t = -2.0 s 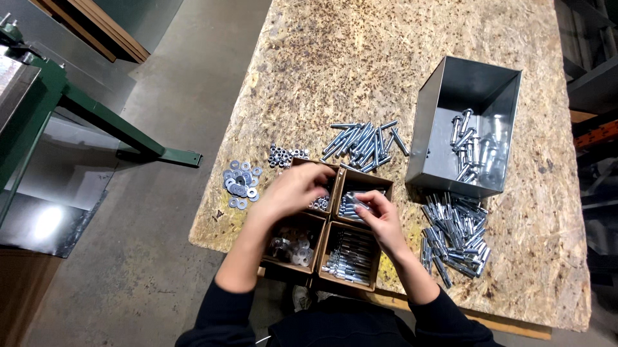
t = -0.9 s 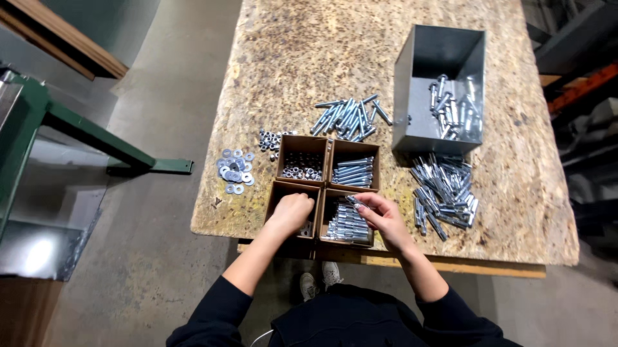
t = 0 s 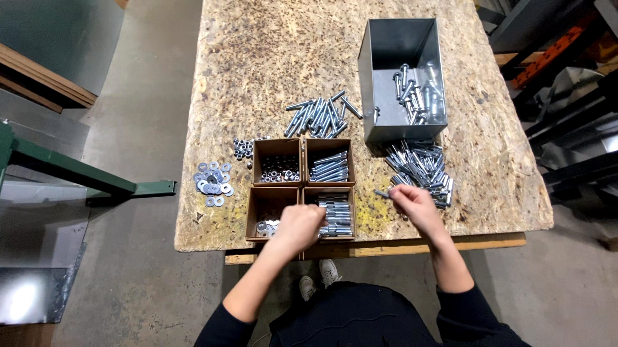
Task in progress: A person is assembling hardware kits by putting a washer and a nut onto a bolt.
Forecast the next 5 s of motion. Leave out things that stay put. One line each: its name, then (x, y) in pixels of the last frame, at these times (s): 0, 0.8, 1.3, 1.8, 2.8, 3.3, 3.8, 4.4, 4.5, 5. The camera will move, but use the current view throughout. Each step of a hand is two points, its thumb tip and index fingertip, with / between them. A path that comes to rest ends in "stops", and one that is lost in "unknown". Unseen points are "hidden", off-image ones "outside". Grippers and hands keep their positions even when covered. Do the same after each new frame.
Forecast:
silver bolt: (385, 195) (326, 166) (325, 166) hidden hidden hidden hidden hidden hidden hidden
silver bolt: (377, 115) (377, 115) (377, 115) (377, 115) (377, 115) (374, 118) (402, 100) (356, 165) (349, 179) (311, 206)
left hand: (322, 221)/(320, 221) (317, 211)/(318, 210) (312, 208)/(313, 206) (324, 208)/(327, 207) (369, 134)/(372, 133) (346, 126)/(350, 126) (346, 127)/(350, 127) (348, 159)/(351, 145) (344, 176)/(348, 164) (298, 195)/(293, 210)
right hand: (389, 195)/(383, 199) (331, 172)/(328, 172) (334, 170)/(331, 170) (372, 187)/(370, 183) (407, 106)/(405, 103) (369, 120)/(379, 116) (398, 99)/(401, 101) (364, 171)/(356, 167) (352, 181)/(343, 178) (313, 209)/(304, 208)

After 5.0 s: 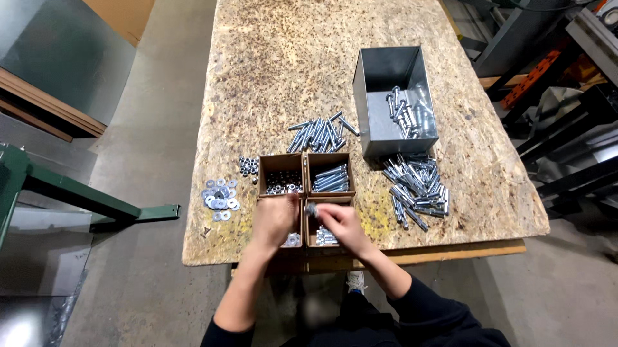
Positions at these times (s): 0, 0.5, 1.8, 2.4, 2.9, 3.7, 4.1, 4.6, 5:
silver bolt: (314, 210) (298, 202) (301, 165) (295, 158) (295, 155) (297, 157) (315, 152) (324, 166) (313, 182)
small hex nut: hidden (293, 196) (291, 167) (285, 161) (285, 158) (287, 159) hidden hidden hidden
flat metal washer: (311, 208) (295, 199) (294, 164) (289, 157) (289, 156) (291, 160) (309, 152) (318, 166) (306, 181)
left hand: (302, 201)/(297, 217) (293, 196)/(294, 193) (291, 155)/(288, 179) (285, 149)/(286, 171) (285, 150)/(282, 171) (287, 152)/(285, 169) (289, 183)/(283, 184) (297, 174)/(298, 164) (307, 185)/(309, 176)
right hand: (316, 214)/(308, 213) (302, 204)/(293, 207) (297, 169)/(295, 162) (292, 160)/(289, 153) (291, 161)/(288, 154) (299, 162)/(300, 158) (311, 159)/(314, 151) (319, 174)/(320, 165) (308, 193)/(306, 181)

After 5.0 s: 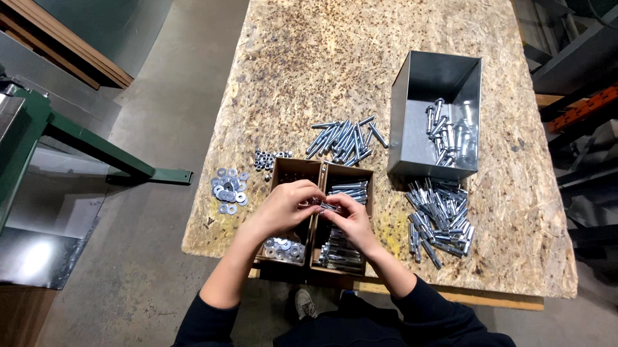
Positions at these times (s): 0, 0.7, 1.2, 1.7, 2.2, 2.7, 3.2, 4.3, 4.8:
silver bolt: (328, 206) (323, 216) (336, 237) (405, 241) (370, 219) (343, 191) hidden hidden hidden
left hand: (320, 210)/(324, 200) (265, 220)/(273, 216) (318, 243)/(324, 239) (337, 244)/(336, 245) (338, 254)/(336, 256) (327, 234)/(328, 232) (359, 206)/(361, 205) (364, 149)/(364, 147) (374, 147)/(375, 145)
right hand: (320, 213)/(320, 200) (319, 224)/(319, 213) (329, 251)/(331, 227) (406, 248)/(404, 238) (370, 224)/(366, 215) (353, 198)/(350, 200) (369, 196)/(370, 191) (418, 121)/(428, 122) (433, 119)/(432, 130)

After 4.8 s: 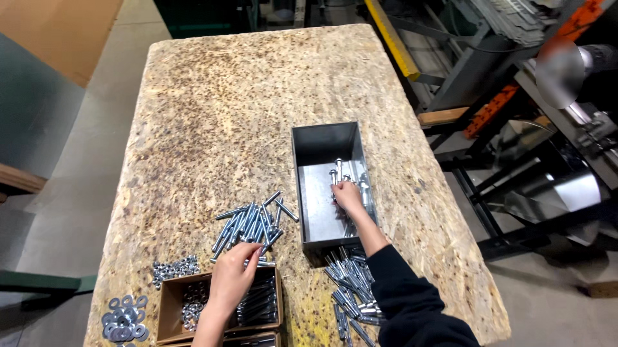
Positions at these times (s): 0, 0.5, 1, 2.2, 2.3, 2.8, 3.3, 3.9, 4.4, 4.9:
silver bolt: (334, 181) (344, 236) (274, 345) outside outside outside (170, 334) (181, 309) (204, 297) (186, 344)
small hex nut: hidden hidden hidden outside outside outside (168, 326) (166, 307) hidden hidden
flat metal washer: hidden hidden hidden outside outside (176, 346) (165, 333) (179, 306) (203, 293) (176, 343)
left hand: (259, 253)/(262, 247) (270, 275)/(275, 263) outside/(269, 336) outside outside outside (169, 311)/(169, 344) (167, 296)/(172, 326) (208, 307)/(208, 305) outside/(181, 328)
right hand: (332, 186)/(334, 196) (345, 246)/(336, 235) (284, 339)/(274, 328) outside outside outside/(175, 345) (176, 338)/(166, 329) (191, 312)/(184, 300) (213, 301)/(206, 290) (210, 337)/(205, 322)

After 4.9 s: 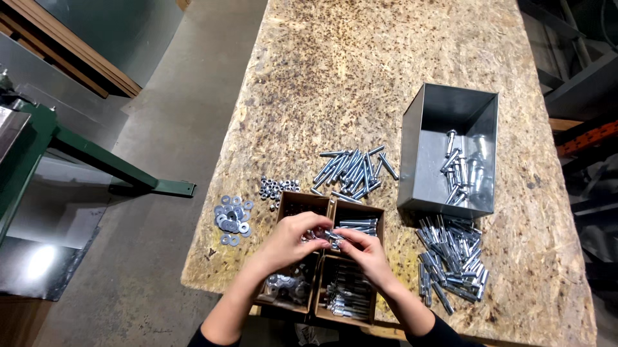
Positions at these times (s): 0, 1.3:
silver bolt: (333, 237) (350, 314)
left hand: (328, 244)/(331, 223) (337, 316)/(339, 308)
right hand: (339, 242)/(333, 230) (356, 317)/(351, 301)

